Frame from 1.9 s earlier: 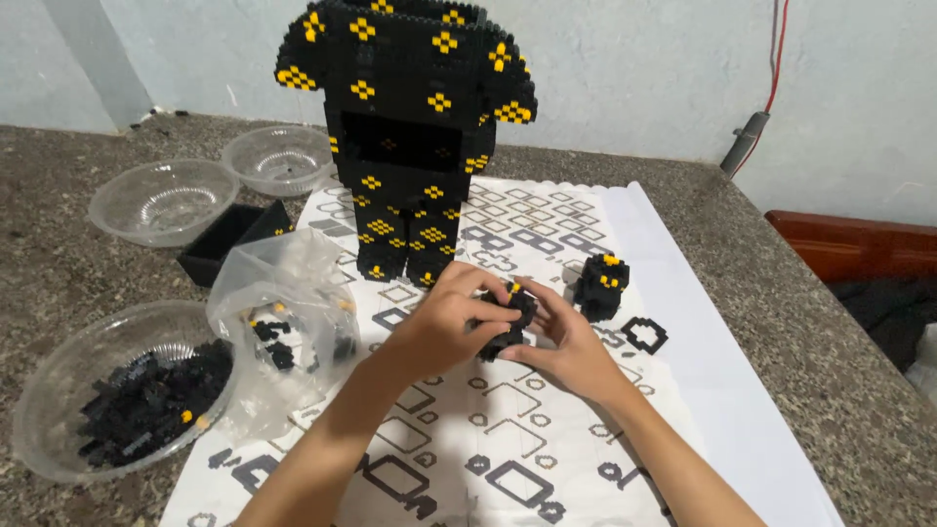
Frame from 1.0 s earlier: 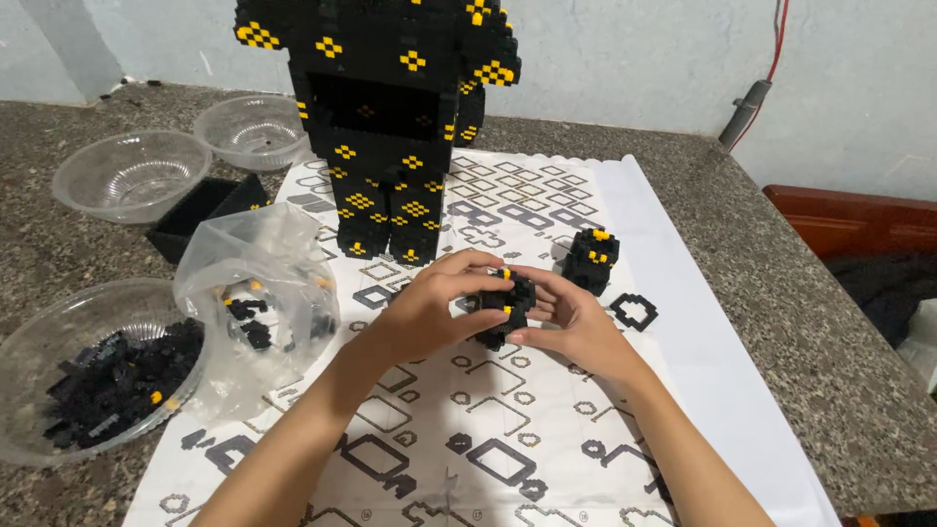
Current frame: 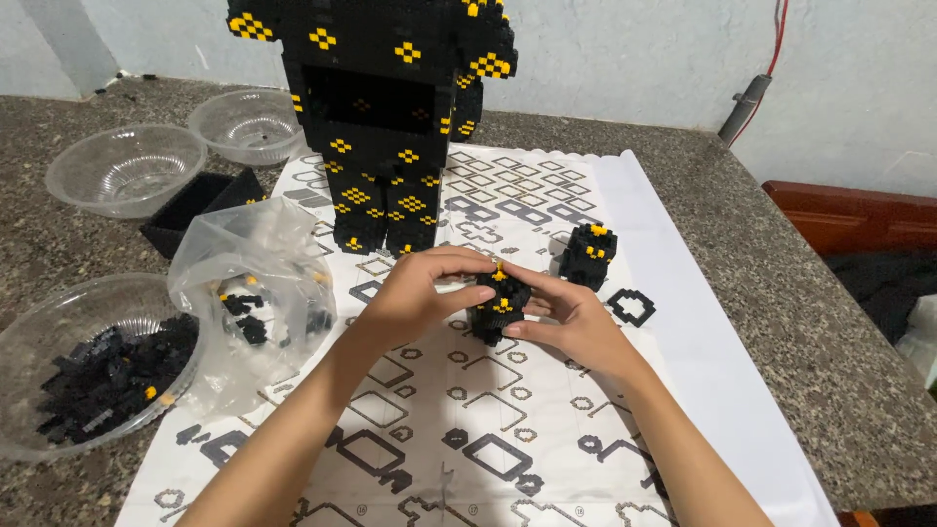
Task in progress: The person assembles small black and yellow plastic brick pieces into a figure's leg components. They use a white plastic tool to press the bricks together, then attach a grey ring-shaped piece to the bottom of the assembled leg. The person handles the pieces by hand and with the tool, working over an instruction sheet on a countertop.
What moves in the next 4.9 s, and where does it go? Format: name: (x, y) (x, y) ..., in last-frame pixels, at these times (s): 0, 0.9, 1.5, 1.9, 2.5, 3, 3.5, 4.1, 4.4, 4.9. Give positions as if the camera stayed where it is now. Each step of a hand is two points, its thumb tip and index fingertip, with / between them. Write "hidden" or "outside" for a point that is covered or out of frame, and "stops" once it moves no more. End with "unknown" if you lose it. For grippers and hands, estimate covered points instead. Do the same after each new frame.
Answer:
black brick ring with yellow bricks: (501, 288) (504, 286) (534, 282) (543, 285) (547, 289) (510, 254) (482, 233) (509, 271) (510, 274) (505, 283)
left hand: (489, 292)/(494, 266) (490, 302)/(494, 272) (515, 304)/(518, 284) (518, 312)/(523, 267) (515, 312)/(521, 274) (489, 277)/(487, 251) (462, 248)/(456, 227) (497, 285)/(491, 256) (497, 278)/(492, 257) (488, 279)/(485, 262)
right hand: (507, 334)/(508, 262) (530, 318)/(527, 267) (554, 319)/(550, 260) (565, 312)/(560, 261) (569, 316)/(565, 262) (563, 287)/(562, 242) (493, 332)/(496, 265) (525, 304)/(538, 244) (525, 304)/(538, 250) (519, 304)/(529, 257)

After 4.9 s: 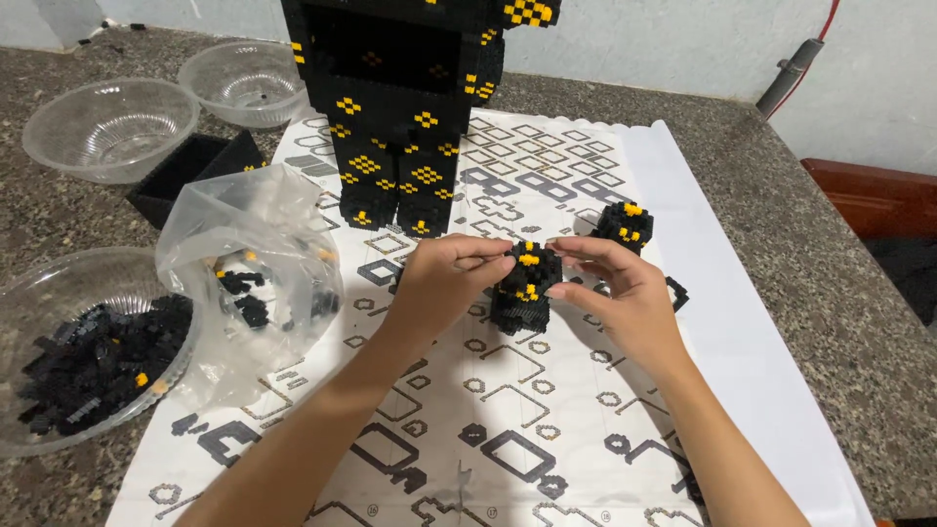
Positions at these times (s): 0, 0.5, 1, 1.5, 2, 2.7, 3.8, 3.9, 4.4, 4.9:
black and yellow brick leg assembly: (523, 297) (522, 295) (522, 295) (528, 295) (540, 292) (542, 295) (547, 294) (552, 297) (565, 293) (584, 291)
small white plastic mallet: hidden hidden hidden hidden (451, 279) (508, 282) (539, 266) (528, 297) (540, 281) (551, 227)
left hand: (513, 265)/(509, 245) (512, 266)/(508, 244) (513, 265)/(510, 246) (390, 247)/(392, 234) (436, 297)/(439, 273) (471, 316)/(461, 358) (496, 325)/(490, 332) (484, 344)/(470, 352) (498, 341)/(487, 344) (512, 314)/(517, 310)
right hand: (546, 294)/(559, 242) (547, 303)/(552, 245) (522, 331)/(538, 252) (520, 323)/(538, 252) (539, 322)/(555, 247) (541, 319)/(548, 249) (540, 340)/(555, 239) (540, 342)/(546, 248) (530, 326)/(533, 279) (545, 317)/(539, 288)

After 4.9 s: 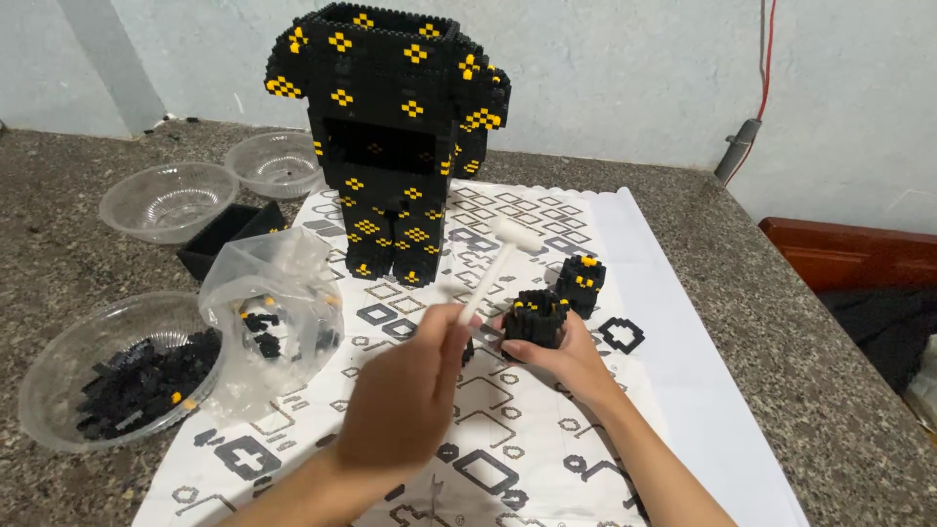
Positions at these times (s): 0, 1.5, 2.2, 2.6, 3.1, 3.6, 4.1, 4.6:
black and yellow brick leg assembly: (533, 322) (533, 318) (525, 320) (520, 321) (525, 317) (509, 327) (507, 329) (509, 316)
small white plastic mallet: (493, 268) (494, 300) (496, 297) (510, 333) (465, 278) hidden hidden hidden
left hand: (462, 332)/(472, 333) (461, 335)/(460, 371) (458, 332)/(462, 364) (462, 355)/(468, 375) (433, 318)/(432, 355) (512, 359)/(481, 285) (518, 359)/(528, 298) (503, 347)/(514, 278)
right hand: (503, 344)/(501, 322) (498, 336)/(552, 282) (487, 342)/(516, 303) (495, 351)/(514, 306) (487, 342)/(538, 287) (476, 367)/(503, 312) (503, 377)/(527, 292) (528, 363)/(535, 298)

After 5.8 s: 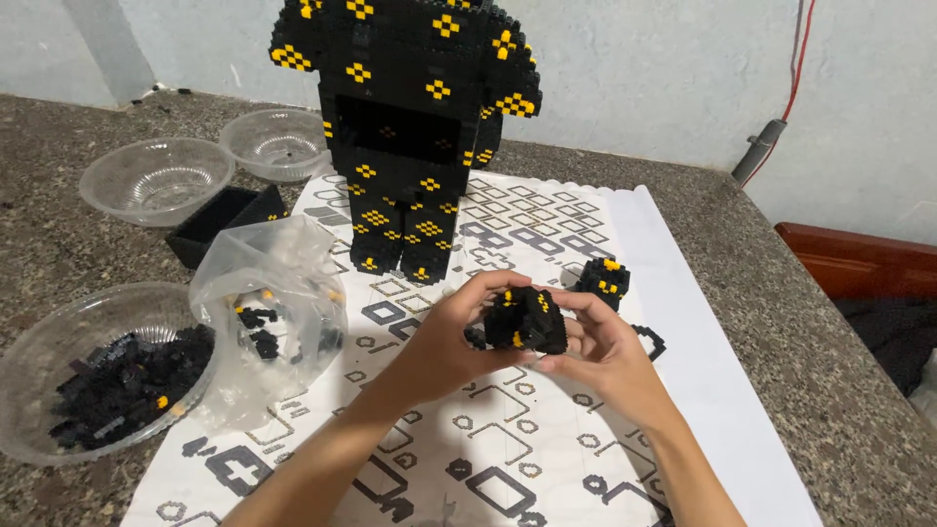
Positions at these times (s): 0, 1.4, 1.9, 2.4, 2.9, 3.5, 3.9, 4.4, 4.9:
black and yellow brick leg assembly: (523, 321) (511, 328) (508, 331) (503, 331) (500, 337) (512, 367) (551, 304) (571, 304) (572, 309)
small white plastic mallet: hidden hidden hidden hidden hidden hidden (456, 299) (490, 265) (564, 259)
left hand: (528, 361)/(530, 280) (513, 357)/(525, 305) (510, 360)/(523, 306) (507, 363)/(522, 303) (498, 364)/(514, 316) (499, 379)/(550, 340) (451, 303)/(445, 288) (478, 281)/(491, 274) (535, 270)/(552, 268)
right hand: (524, 376)/(536, 302) (539, 363)/(545, 299) (539, 366)/(556, 286) (532, 369)/(545, 292) (528, 375)/(542, 296) (522, 403)/(508, 335) (551, 336)/(554, 284) (578, 299)/(565, 281) (547, 323)/(559, 293)

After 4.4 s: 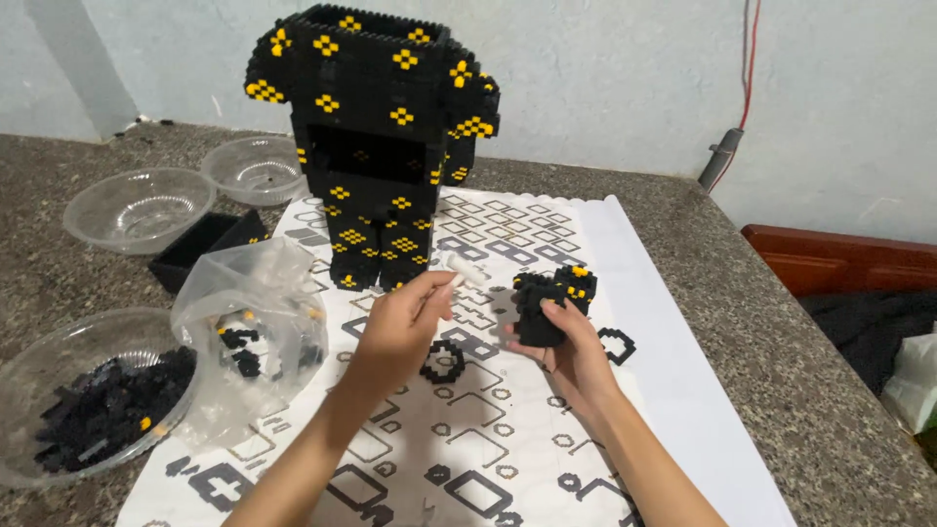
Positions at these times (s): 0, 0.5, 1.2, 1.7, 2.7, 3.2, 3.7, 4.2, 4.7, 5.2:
black and yellow brick leg assembly: (539, 310) (539, 315) (528, 317) (537, 318) (519, 325) (560, 335) (559, 340) (549, 327) (580, 308) (571, 304)
plain black brick ring: (442, 360) (442, 360) (442, 360) (442, 360) (442, 360) (442, 360) (442, 360) (442, 360) (442, 368) (464, 318)
small white plastic mallet: (458, 277) (522, 267) (508, 259) (515, 276) (509, 265) (527, 287) (532, 294) (456, 309) hidden hidden
left hand: (447, 292)/(460, 285) (494, 278)/(513, 276) (494, 277)/(506, 294) (498, 302)/(507, 279) (500, 270)/(504, 263) (506, 300)/(516, 295) (514, 309)/(528, 306) (441, 312)/(441, 306) (439, 361)/(448, 342) (455, 315)/(458, 292)
right hand: (544, 305)/(533, 288) (515, 329)/(527, 301) (508, 344)/(529, 305) (513, 339)/(542, 294) (497, 368)/(515, 296) (603, 312)/(526, 316) (588, 309)/(523, 323) (577, 314)/(519, 301) (615, 299)/(559, 274) (591, 312)/(562, 277)

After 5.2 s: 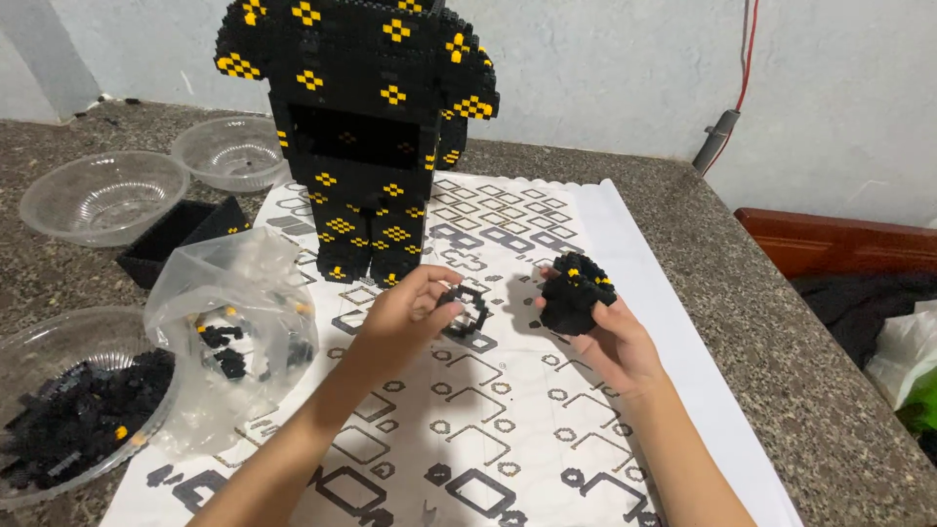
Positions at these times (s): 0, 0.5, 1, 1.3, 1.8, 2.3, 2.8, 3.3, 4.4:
plain black brick ring: (461, 310) (468, 303) (463, 295) (457, 293) (476, 294) (489, 304) (498, 312) (487, 302) (499, 307)
left hand: (453, 309)/(455, 284) (458, 305)/(458, 278) (453, 319)/(461, 278) (457, 325)/(456, 283) (462, 309)/(463, 286) (471, 320)/(468, 286) (471, 315)/(477, 293) (479, 324)/(470, 267) (486, 318)/(480, 289)
right hand: (595, 304)/(564, 267) (588, 306)/(560, 267) (592, 304)/(564, 266) (591, 302)/(561, 267) (591, 299)/(557, 268) (602, 295)/(552, 270) (602, 297)/(549, 272) (592, 302)/(535, 285) (601, 294)/(541, 268)

